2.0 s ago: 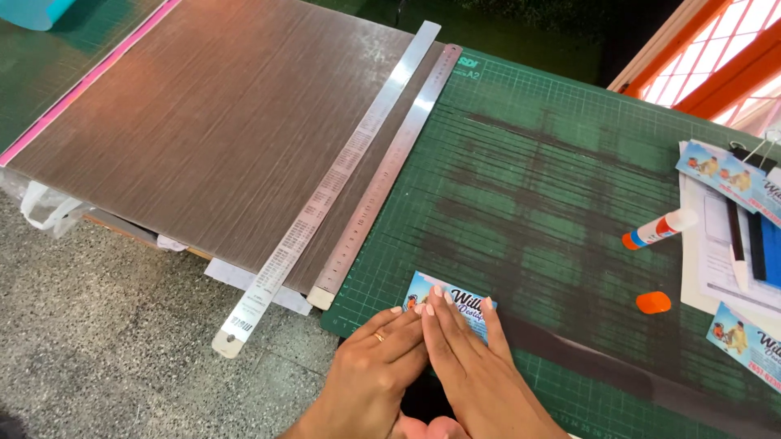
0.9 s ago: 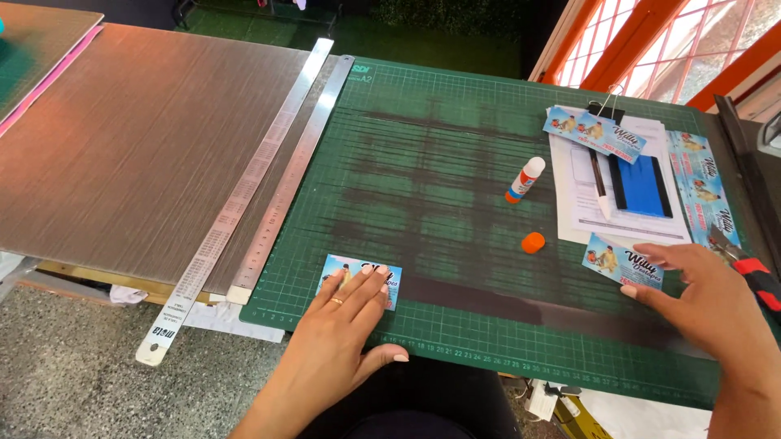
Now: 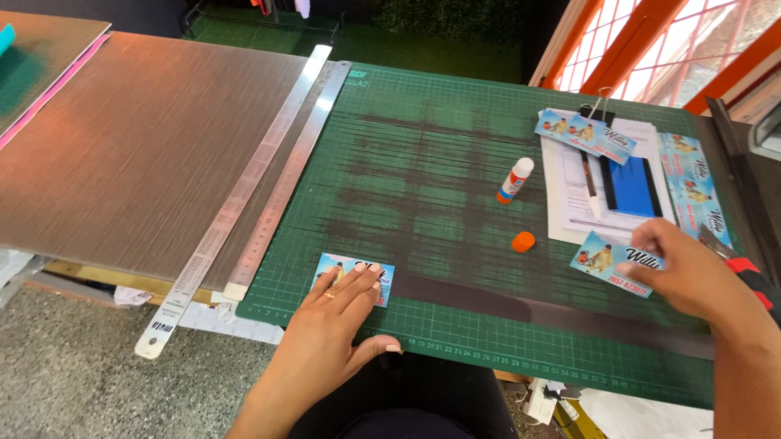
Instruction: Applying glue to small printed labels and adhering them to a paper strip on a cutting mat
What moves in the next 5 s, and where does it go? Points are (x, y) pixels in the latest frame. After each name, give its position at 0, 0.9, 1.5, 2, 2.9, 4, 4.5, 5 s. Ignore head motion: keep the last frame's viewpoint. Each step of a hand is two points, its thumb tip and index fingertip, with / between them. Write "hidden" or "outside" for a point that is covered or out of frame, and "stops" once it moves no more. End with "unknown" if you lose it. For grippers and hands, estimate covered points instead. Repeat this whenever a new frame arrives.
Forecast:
blue printed label: (353, 280) (353, 280) (353, 280) (353, 280) (353, 280) (353, 280) (348, 283) (301, 270)
blue printed label: (614, 263) (427, 292) (426, 293) (427, 293) (428, 294) (427, 291) (425, 294) (374, 282)
long dark strip: (586, 321) (586, 321) (586, 321) (586, 321) (586, 321) (586, 321) (612, 332) (537, 309)
left hand: (402, 345)/(379, 301) (391, 330)/(379, 282) (391, 329)/(381, 282) (391, 330)/(381, 284) (392, 330)/(382, 284) (401, 351)/(389, 289) (398, 362)/(388, 292) (363, 344)/(343, 279)
right hand: (623, 267)/(635, 246) (429, 325)/(433, 293) (428, 322)/(429, 303) (429, 321)/(428, 302) (428, 321)/(428, 303) (359, 383)/(390, 283) (504, 333)/(519, 264) (631, 292)/(643, 252)

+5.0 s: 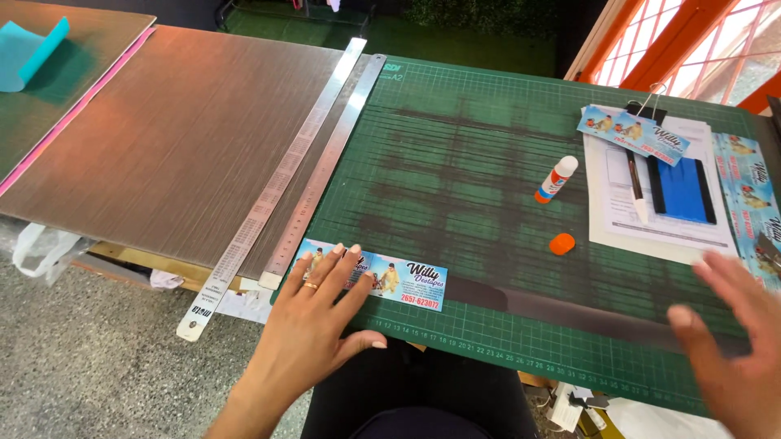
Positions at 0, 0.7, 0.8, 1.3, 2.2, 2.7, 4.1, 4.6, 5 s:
blue printed label: (405, 282) (388, 282) stops
white and orange glue stick: (555, 179) (575, 157) (562, 182) (498, 284) (546, 291) (478, 287) (533, 292) (611, 306) (568, 296)
long dark strip: (574, 317) (553, 312) stops
left hand: (393, 344)/(375, 278) (429, 363)/(419, 289) (433, 363)/(419, 285) (426, 352)/(417, 284) stops
right hand: (680, 305)/(695, 262) (565, 179)/(567, 168) (563, 204)/(560, 179) (502, 289)/(488, 282) (556, 295)/(534, 294) (494, 292)/(469, 288) (551, 301)/(519, 291) (618, 316)/(585, 288) (585, 306)/(555, 297)

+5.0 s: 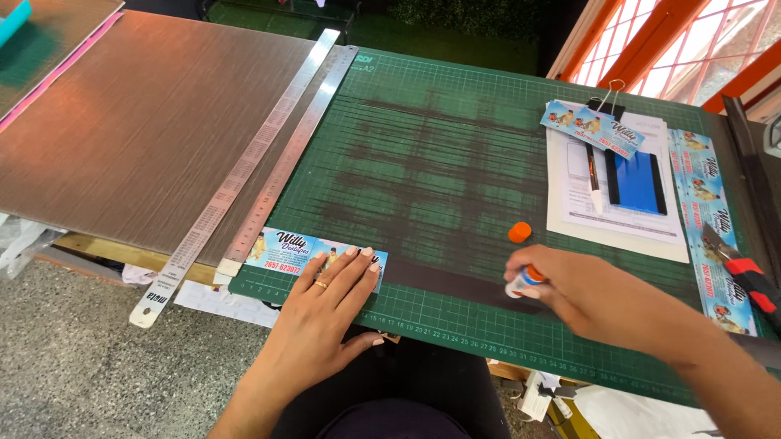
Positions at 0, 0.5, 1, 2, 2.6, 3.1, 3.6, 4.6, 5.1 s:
white and orange glue stick: (525, 280) (519, 273) (595, 283) (524, 287) (540, 307) (501, 292) (605, 321) (614, 244) (614, 244)
right hand: (540, 289)/(513, 281) (531, 282)/(505, 270) (593, 288)/(573, 278) (537, 295)/(511, 286) (550, 311)/(526, 309) (513, 298)/(489, 291) (611, 326)/(586, 319) (626, 264)/(642, 214) (617, 162)/(639, 132)

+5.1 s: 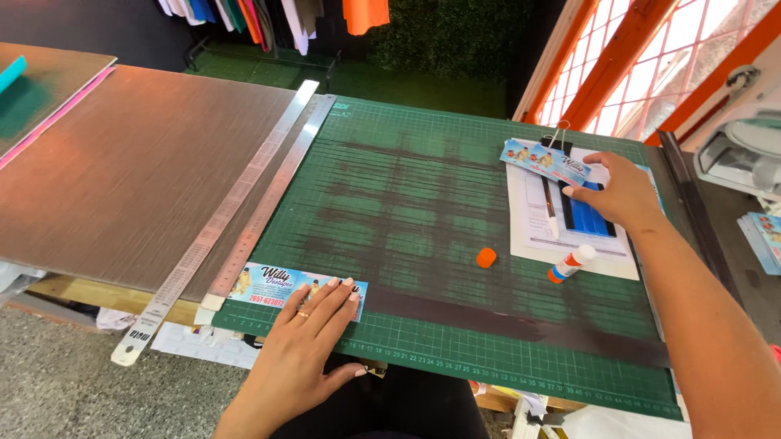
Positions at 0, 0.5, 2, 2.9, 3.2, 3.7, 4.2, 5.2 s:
blue printed label: (560, 166) (664, 126) (381, 304) (386, 305) (387, 306) (390, 305) stops
left hand: (365, 366)/(359, 298) (363, 364)/(356, 300) (329, 308)/(353, 307) (329, 306)/(354, 308) (327, 305)/(354, 307) (327, 304)/(355, 307) (326, 307)/(354, 307) (328, 313)/(357, 307)
right hand: (569, 190)/(585, 163) (667, 179)/(671, 151) (419, 336)/(409, 321) (420, 336)/(410, 321) (420, 336)/(410, 321) (420, 336)/(410, 321) (420, 337)/(410, 321) (331, 394)/(381, 297)

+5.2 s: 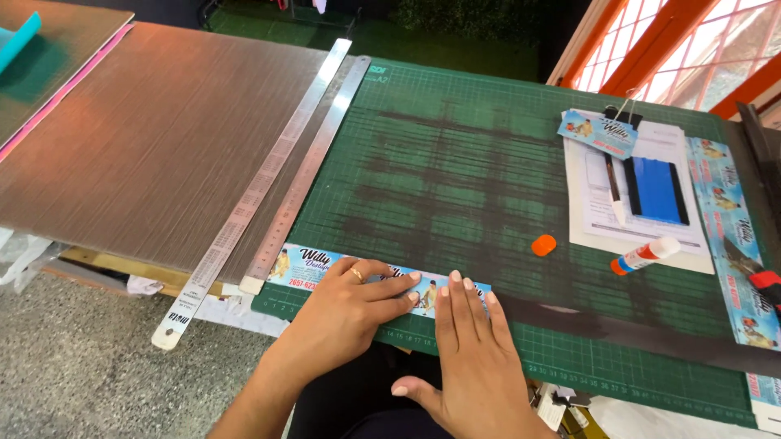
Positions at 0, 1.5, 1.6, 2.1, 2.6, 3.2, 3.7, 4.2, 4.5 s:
blue printed label: (451, 300) (410, 292) stops
white and orange glue stick: (644, 256) (565, 297) (572, 301) (565, 291) (633, 309) (635, 322) (662, 343) (652, 339) (638, 322)
left hand: (383, 305)/(414, 300) (454, 364)/(445, 281) (452, 363)/(445, 282) (426, 349)/(446, 285) (415, 347)/(443, 285) stops
right hand: (388, 390)/(440, 291) (557, 308)/(565, 298) (563, 313)/(572, 303) (558, 302)/(566, 290) (619, 317)/(618, 302) (621, 332)/(622, 316) (652, 350)/(655, 335) (645, 349)/(644, 333) (630, 331)/(631, 314)

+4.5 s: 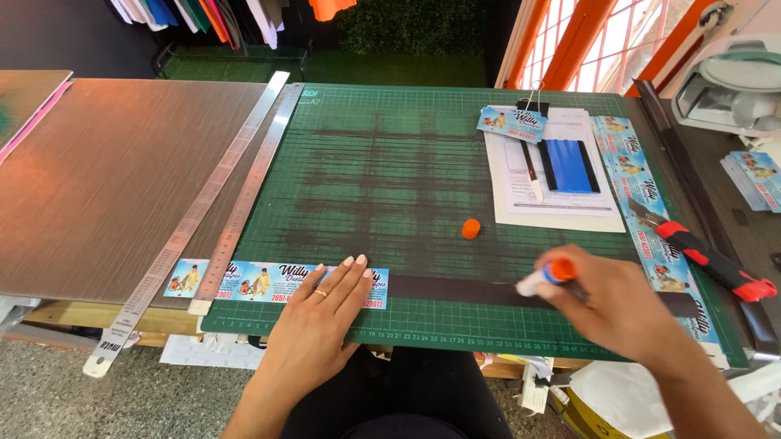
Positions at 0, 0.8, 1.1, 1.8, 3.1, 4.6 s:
white and orange glue stick: (545, 277) (569, 273) (531, 271) (591, 288) (627, 257) (449, 144)
right hand: (543, 287)/(545, 273) (562, 284)/(568, 272) (534, 281)/(537, 262) (576, 297)/(581, 293) (619, 271)/(628, 248) (564, 143)/(554, 146)

